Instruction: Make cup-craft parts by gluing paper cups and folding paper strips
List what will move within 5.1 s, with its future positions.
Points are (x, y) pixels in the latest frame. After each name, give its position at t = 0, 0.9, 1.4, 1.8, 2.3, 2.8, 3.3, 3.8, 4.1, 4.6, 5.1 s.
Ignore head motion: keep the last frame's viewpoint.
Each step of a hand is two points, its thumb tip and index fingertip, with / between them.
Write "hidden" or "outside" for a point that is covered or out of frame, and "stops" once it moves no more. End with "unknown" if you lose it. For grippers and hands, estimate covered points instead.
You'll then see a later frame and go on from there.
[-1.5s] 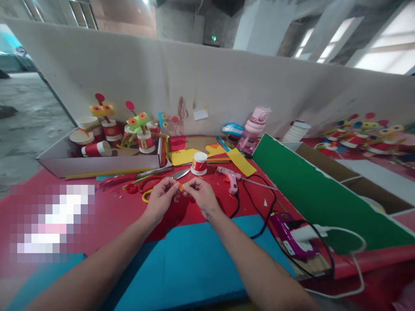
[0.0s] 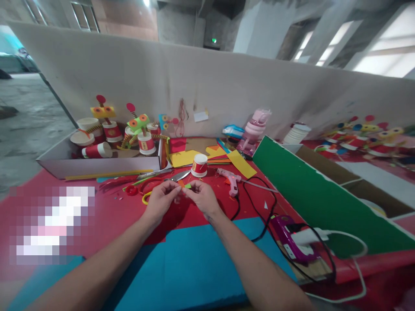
right hand: (183, 188)/(186, 191) (183, 189)/(184, 188) (183, 190)/(185, 186) (187, 184)/(188, 187) (187, 186)/(187, 184) (187, 184)/(185, 184) (186, 183)/(184, 184) (189, 182)/(187, 184) (187, 184)/(185, 183) stops

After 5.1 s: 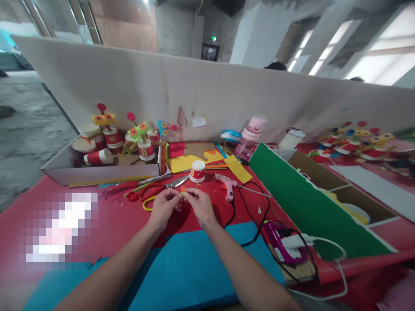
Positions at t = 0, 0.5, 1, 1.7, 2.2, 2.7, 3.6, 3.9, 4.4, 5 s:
green and orange folded paper strip: (182, 193) (183, 194) (182, 195) (179, 193) (172, 188) stops
pink hot glue gun: (228, 182) (228, 182) (229, 184) (225, 177) (204, 184) (197, 191) stops
left hand: (183, 194)/(180, 197) (183, 195)/(181, 195) (183, 195)/(180, 196) (180, 194)/(177, 195) (174, 191)/(170, 191) stops
right hand: (184, 193)/(183, 189) (184, 193)/(187, 190) (228, 184)/(232, 188) (221, 182)/(217, 179) (204, 192)/(199, 193) (198, 199)/(196, 195) (197, 200)/(193, 194) stops

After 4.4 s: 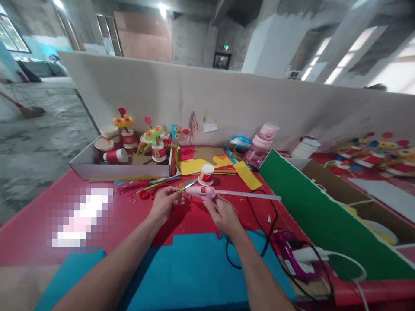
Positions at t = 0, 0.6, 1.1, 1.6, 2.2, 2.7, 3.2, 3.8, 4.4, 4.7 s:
green and orange folded paper strip: (182, 189) (182, 189) (182, 189) (182, 189) (185, 190) (186, 190) (187, 192) (189, 195) (192, 194) (192, 193)
pink hot glue gun: (205, 193) (205, 193) (204, 193) (209, 189) (235, 192) (228, 188) (241, 197) stops
left hand: (183, 191)/(180, 191) (184, 192)/(180, 191) (184, 191)/(180, 191) (183, 191)/(181, 190) (184, 193)/(183, 191) (186, 193)/(184, 192) (188, 194)/(186, 193) (188, 193)/(186, 192) (188, 198)/(194, 194) (188, 197)/(193, 193)
right hand: (206, 202)/(203, 195) (206, 201)/(203, 194) (206, 202)/(203, 194) (211, 197)/(209, 201) (235, 195)/(238, 205) (220, 189)/(221, 191) (189, 194)/(189, 192) (191, 194)/(191, 194) stops

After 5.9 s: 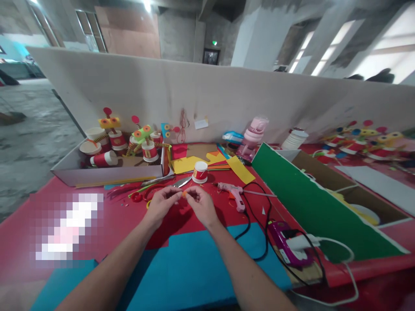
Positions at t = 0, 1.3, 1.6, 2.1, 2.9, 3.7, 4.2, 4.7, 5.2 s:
green and orange folded paper strip: (184, 194) (200, 181) (204, 180) (206, 179) (204, 180) stops
yellow-handled scissors: (172, 187) (163, 186) (168, 191) (179, 198) stops
left hand: (182, 194)/(182, 191) (153, 197)/(157, 185) (170, 200)/(171, 186) (173, 206)/(179, 192) (176, 206)/(181, 192) (176, 205)/(181, 194) (173, 205)/(179, 192) stops
right hand: (186, 194)/(185, 194) (197, 185)/(198, 185) (205, 180)/(206, 180) (208, 180)/(209, 178) (204, 182)/(205, 179) (204, 182)/(205, 180) (203, 182)/(202, 179) stops

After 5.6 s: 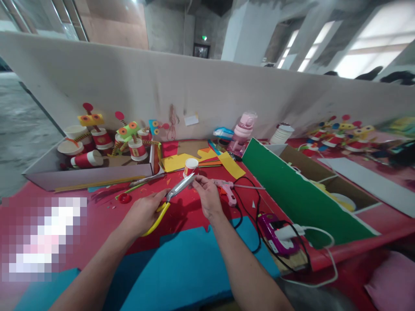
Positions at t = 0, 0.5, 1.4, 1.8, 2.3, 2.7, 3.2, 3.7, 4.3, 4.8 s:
green and orange folded paper strip: (193, 179) (193, 179) (187, 182) (173, 202) (173, 199) (169, 195) (171, 197) stops
yellow-handled scissors: (169, 196) (168, 196) (152, 195) (157, 195) stops
left hand: (163, 206)/(170, 191) (163, 205)/(169, 192) (148, 202)/(147, 196) (166, 206)/(172, 189) (171, 202)/(174, 195) (167, 198)/(169, 191) (169, 200)/(170, 185) (168, 199)/(168, 191) stops
right hand: (192, 180)/(191, 178) (191, 181)/(190, 179) (186, 184)/(186, 179) (173, 199)/(173, 198) (179, 189)/(172, 197) (175, 196)/(177, 194) (173, 196)/(173, 194) (173, 197)/(174, 193) (171, 199)/(172, 199) (177, 189)/(174, 197)

